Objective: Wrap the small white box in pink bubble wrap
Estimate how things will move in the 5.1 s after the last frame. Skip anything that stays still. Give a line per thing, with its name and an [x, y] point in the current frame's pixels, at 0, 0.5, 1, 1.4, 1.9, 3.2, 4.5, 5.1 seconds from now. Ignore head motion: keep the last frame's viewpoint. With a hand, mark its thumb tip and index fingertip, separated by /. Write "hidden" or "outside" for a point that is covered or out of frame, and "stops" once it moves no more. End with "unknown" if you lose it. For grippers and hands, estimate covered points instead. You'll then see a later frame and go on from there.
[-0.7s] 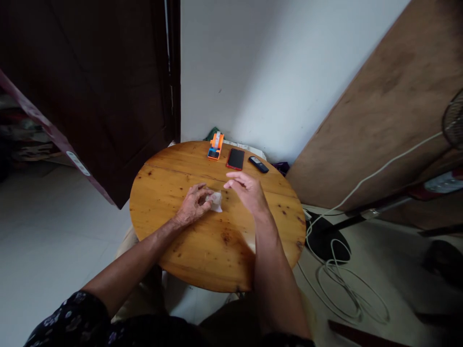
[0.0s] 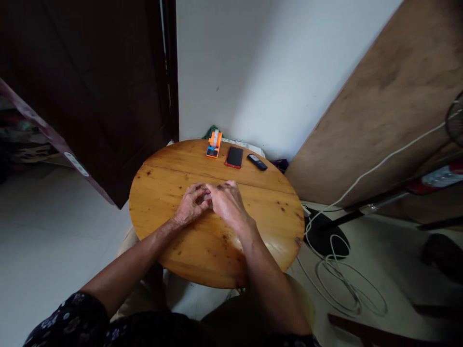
small white box: [213, 198] [211, 197] [211, 196] [211, 197] [212, 206] [211, 207] [213, 204] [213, 204]
left hand: [210, 200]/[212, 193] [193, 189]/[193, 185] [197, 191]/[198, 189] [207, 197]/[208, 195] [207, 197]/[204, 191] [207, 198]/[207, 195] [202, 194]/[206, 193] [203, 202]/[208, 188]
right hand: [213, 196]/[206, 190] [226, 190]/[222, 189] [218, 201]/[214, 195] [216, 190]/[214, 193] [232, 174]/[228, 177] [220, 183]/[225, 189] [241, 191]/[240, 184] [232, 184]/[227, 183]

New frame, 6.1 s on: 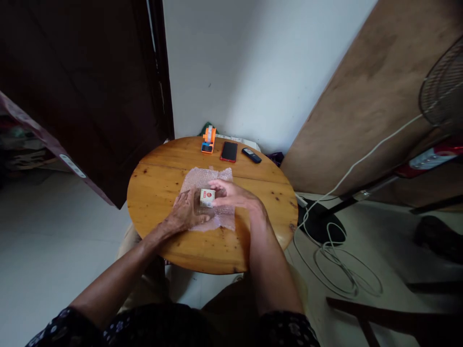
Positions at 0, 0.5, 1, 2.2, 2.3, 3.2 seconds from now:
small white box: [208, 198] [251, 183] [253, 187] [253, 187] [253, 187] [217, 187]
right hand: [212, 202]/[207, 188] [248, 188]/[252, 179] [210, 207]/[205, 195] [228, 199]/[221, 188] [232, 191]/[226, 183] [215, 189]/[217, 174]

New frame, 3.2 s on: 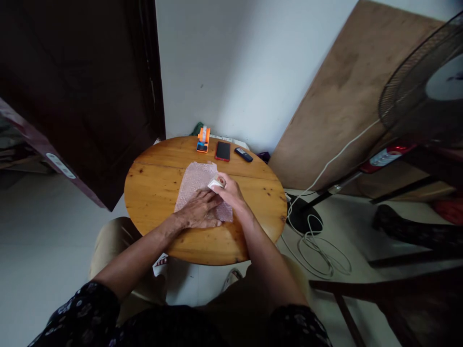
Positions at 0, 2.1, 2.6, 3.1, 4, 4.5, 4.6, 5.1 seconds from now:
left hand: [221, 225]/[224, 200] [185, 189]/[185, 174] [186, 189]/[187, 174] [187, 192]/[189, 175] [190, 196]/[192, 180] stops
right hand: [213, 187]/[214, 173] [208, 194]/[212, 177] [209, 196]/[211, 179] [210, 196]/[212, 179] [210, 196]/[211, 180] [208, 197]/[210, 181] [209, 197]/[210, 182] [213, 199]/[213, 183]

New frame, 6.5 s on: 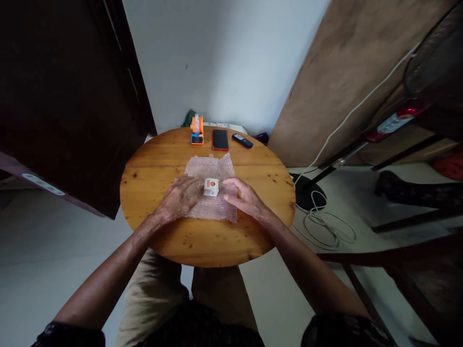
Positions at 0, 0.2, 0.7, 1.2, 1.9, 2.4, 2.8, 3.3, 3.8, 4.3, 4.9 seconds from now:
small white box: [211, 187] [211, 187] [212, 187] [211, 192] [212, 192] [211, 194] [212, 194] [209, 196] [204, 194] [203, 196] hidden
pink bubble wrap sheet: [210, 188] [210, 188] [210, 186] [210, 187] [212, 183] [212, 185] [212, 187] [211, 183] [207, 184] [207, 183] [217, 180]
left hand: [193, 197]/[199, 179] [201, 192]/[208, 176] [205, 194]/[214, 180] [206, 199]/[215, 188] [211, 188]/[206, 192] [212, 190]/[206, 192] [209, 191]/[208, 185] [208, 190]/[209, 184] [185, 189]/[189, 181] [187, 196]/[184, 196] [209, 195]/[213, 198]
right hand: [225, 195]/[221, 183] [221, 221]/[215, 205] [226, 209]/[215, 206] [224, 208]/[220, 213] [221, 187]/[220, 191] [220, 187]/[221, 191] [223, 186]/[225, 183] [212, 200]/[208, 195] [209, 200]/[202, 193] [209, 197]/[204, 195] [213, 202]/[206, 181]

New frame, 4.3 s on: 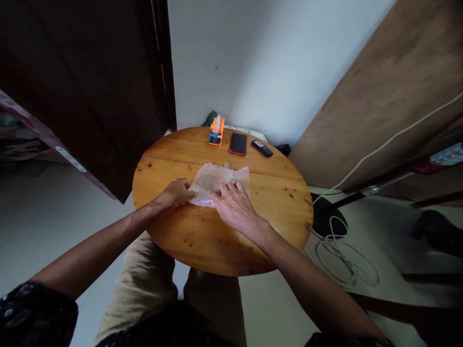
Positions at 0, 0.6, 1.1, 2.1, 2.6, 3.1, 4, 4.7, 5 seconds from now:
pink bubble wrap sheet: [218, 185] [229, 184] [232, 190] [223, 185] stops
left hand: [195, 194]/[192, 194] [218, 197]/[222, 202] [221, 199]/[223, 198] [224, 202]/[226, 195] [222, 199]/[223, 190] [221, 201]/[225, 177] [220, 200]/[232, 195] [220, 199]/[228, 199] [219, 199]/[226, 198]
right hand: [218, 200]/[213, 197] [220, 206]/[217, 183] [244, 204]/[253, 190] [230, 197]/[228, 182] [231, 204]/[232, 181] [238, 183]/[231, 170] [235, 175]/[237, 171] [227, 170]/[231, 172] [229, 180]/[232, 179]

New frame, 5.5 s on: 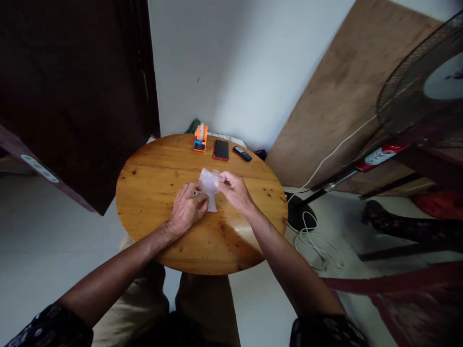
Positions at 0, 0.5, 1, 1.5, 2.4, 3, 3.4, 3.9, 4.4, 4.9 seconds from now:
small white box: hidden [208, 204] [207, 206] [207, 198] [206, 196] [204, 196] [204, 196] [205, 195] [206, 194] [206, 191]
pink bubble wrap sheet: [209, 189] [208, 204] [207, 206] [207, 192] stops
left hand: [204, 199]/[207, 201] [200, 201]/[202, 187] [196, 210]/[205, 197] [206, 189]/[204, 191] [207, 181]/[204, 183] [207, 187]/[206, 179] [209, 191]/[200, 172] [210, 192]/[202, 172] [210, 191]/[203, 171] [209, 189]/[206, 174]
right hand: [215, 183]/[217, 184] [217, 209]/[210, 211] [216, 212]/[206, 210] [211, 188]/[210, 184] [209, 193]/[208, 184] [209, 191]/[204, 188] [208, 191]/[215, 172] [210, 183]/[210, 172] [209, 179]/[208, 169] [211, 183]/[206, 173]

